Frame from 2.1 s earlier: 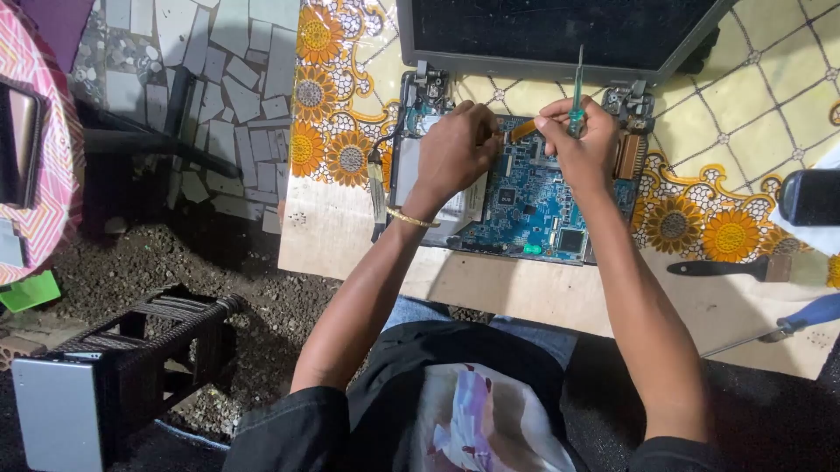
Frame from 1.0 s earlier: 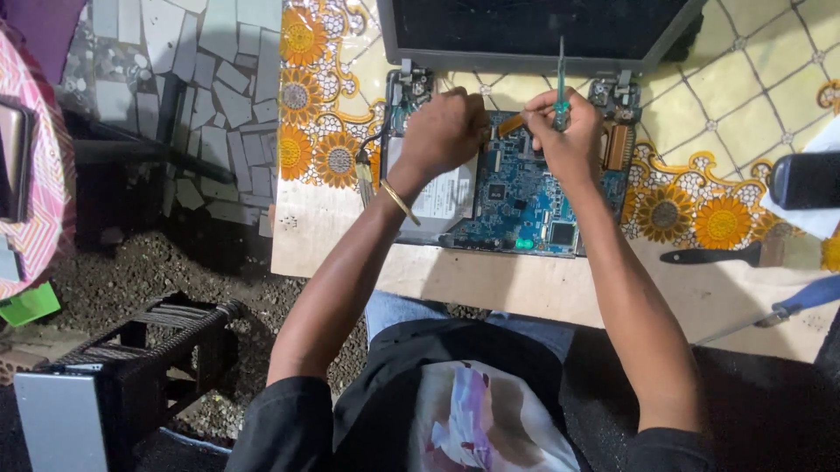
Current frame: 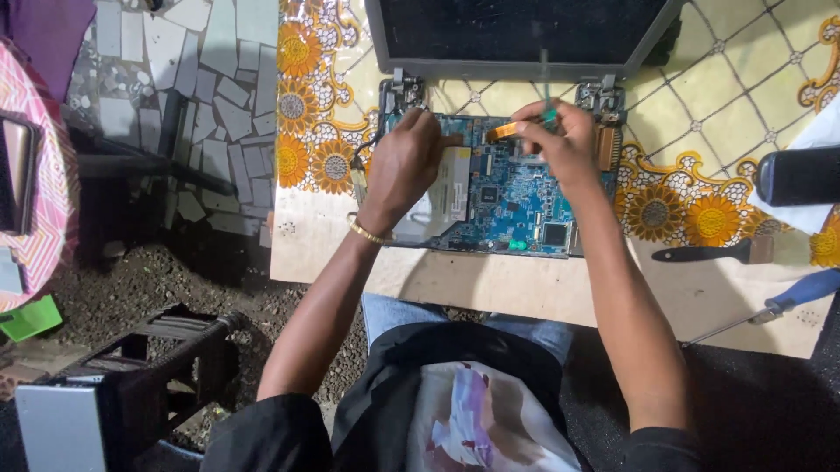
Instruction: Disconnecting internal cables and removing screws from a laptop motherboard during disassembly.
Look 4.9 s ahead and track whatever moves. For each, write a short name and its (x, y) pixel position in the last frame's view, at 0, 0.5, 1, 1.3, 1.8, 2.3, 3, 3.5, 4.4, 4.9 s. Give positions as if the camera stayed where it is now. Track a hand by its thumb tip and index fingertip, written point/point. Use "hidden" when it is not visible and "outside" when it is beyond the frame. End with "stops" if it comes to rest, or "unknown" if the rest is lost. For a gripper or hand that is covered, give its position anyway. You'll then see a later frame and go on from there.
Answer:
green screwdriver: (547, 102) (540, 267) (592, 284) (722, 207) (708, 165) (701, 174) stops
left hand: (450, 139)/(440, 143) (487, 310)/(477, 277) (494, 338)/(491, 324) (511, 348)/(509, 345) (485, 320)/(486, 320) (515, 299)/(517, 291) (469, 272)/(461, 248) (465, 275)/(466, 252) stops
right hand: (519, 126)/(517, 118) (550, 248)/(506, 238) (623, 254)/(605, 252) (736, 167)/(742, 162) (691, 153)/(697, 157) (547, 132)/(561, 111) (563, 127)/(570, 113) (526, 218)/(520, 208) (504, 248)/(504, 247) (503, 248)/(506, 249)

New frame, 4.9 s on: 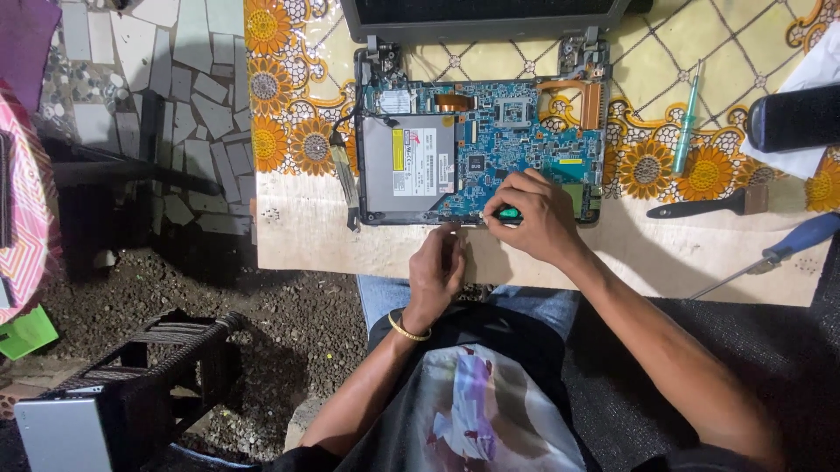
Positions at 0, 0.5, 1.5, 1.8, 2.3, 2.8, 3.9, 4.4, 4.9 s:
left hand: (453, 248)/(456, 226) (454, 247)/(455, 226) (453, 246)/(456, 224) (454, 247)/(456, 225) (454, 248)/(457, 227) (456, 249)/(456, 227) (453, 248)/(455, 227) (465, 247)/(466, 226) (470, 227)/(480, 224)

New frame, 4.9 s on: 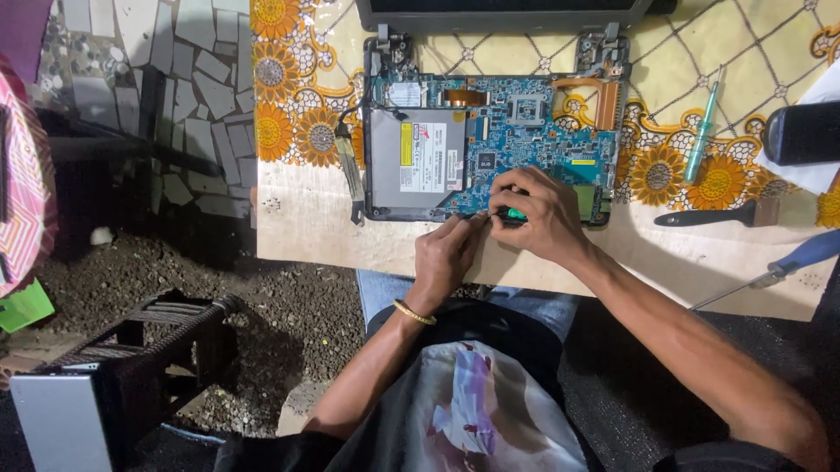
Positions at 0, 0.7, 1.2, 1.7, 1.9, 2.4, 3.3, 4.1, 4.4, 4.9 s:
green screwdriver: (703, 127) (703, 127) (703, 127) (703, 127) (703, 127) (649, 184) (468, 258) (467, 249) (469, 249) (477, 253)
left hand: (476, 227)/(485, 224) (469, 227)/(477, 227) (474, 230)/(482, 221) (475, 234)/(482, 218) (475, 233)/(483, 218) (482, 235)/(482, 228) (459, 285)/(468, 248) (450, 281)/(461, 248) (454, 280)/(464, 247) (472, 290)/(476, 245)
right hand: (500, 209)/(494, 211) (508, 213)/(502, 219) (593, 199)/(596, 190) (750, 219)/(761, 206) (736, 169)/(749, 167) (644, 192)/(650, 194) (508, 216)/(497, 228) (492, 223)/(486, 230) stops

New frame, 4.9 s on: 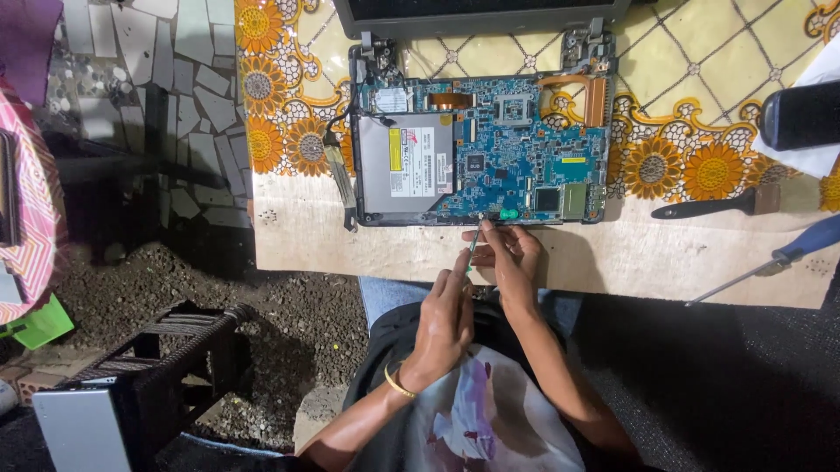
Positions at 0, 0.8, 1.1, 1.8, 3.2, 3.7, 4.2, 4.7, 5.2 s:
green screwdriver: (470, 256) (438, 260) (441, 253) (440, 218) (469, 181) (473, 180) (460, 172) (453, 196) (465, 248)
left hand: (467, 292)/(470, 247) (444, 270)/(461, 253) (437, 265)/(449, 242) (437, 231)/(448, 231) (463, 162)/(476, 174) (468, 154)/(473, 165) (458, 170)/(460, 172) (441, 195)/(450, 196) (452, 276)/(465, 242)

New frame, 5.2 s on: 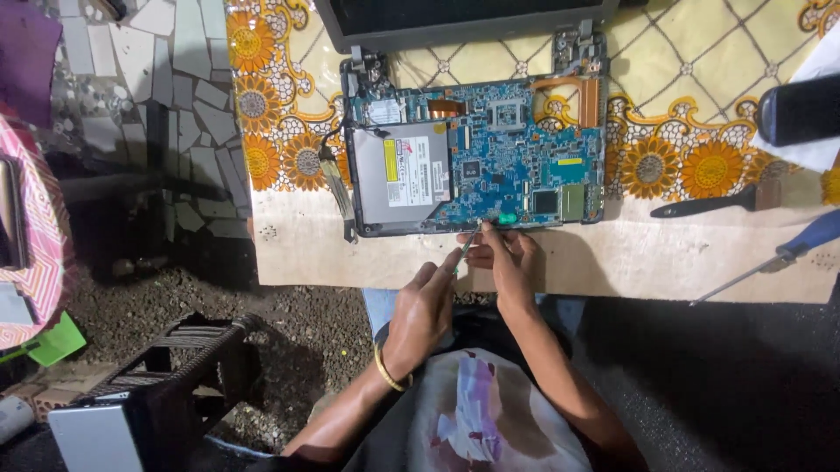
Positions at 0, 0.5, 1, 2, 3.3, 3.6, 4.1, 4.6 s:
green screwdriver: (462, 256) (475, 260) (478, 265) (482, 273) (463, 263) (470, 266) (513, 274) (480, 267)
left hand: (450, 284)/(461, 250) (477, 288)/(474, 242) (485, 283)/(478, 238) (497, 273)/(502, 268) (470, 274)/(475, 282) (476, 278)/(484, 275) (522, 254)/(523, 258) (492, 263)/(493, 262)

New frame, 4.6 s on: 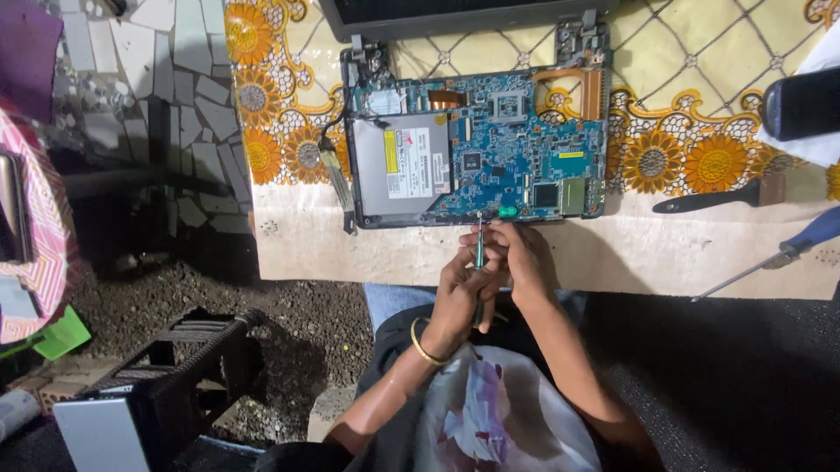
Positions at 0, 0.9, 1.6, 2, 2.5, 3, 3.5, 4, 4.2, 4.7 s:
green screwdriver: (479, 262) (453, 203) (453, 183) (474, 178) (493, 172) (506, 177) (467, 180) (453, 250) (471, 254) (487, 277)
left hand: (491, 258)/(492, 257) (442, 200)/(443, 210) (445, 180)/(446, 180) (458, 163)/(447, 165) (484, 140)/(478, 147) (532, 131)/(536, 132) (454, 168)/(446, 183) (450, 267)/(456, 258) (470, 267)/(476, 271) (497, 252)/(495, 260)

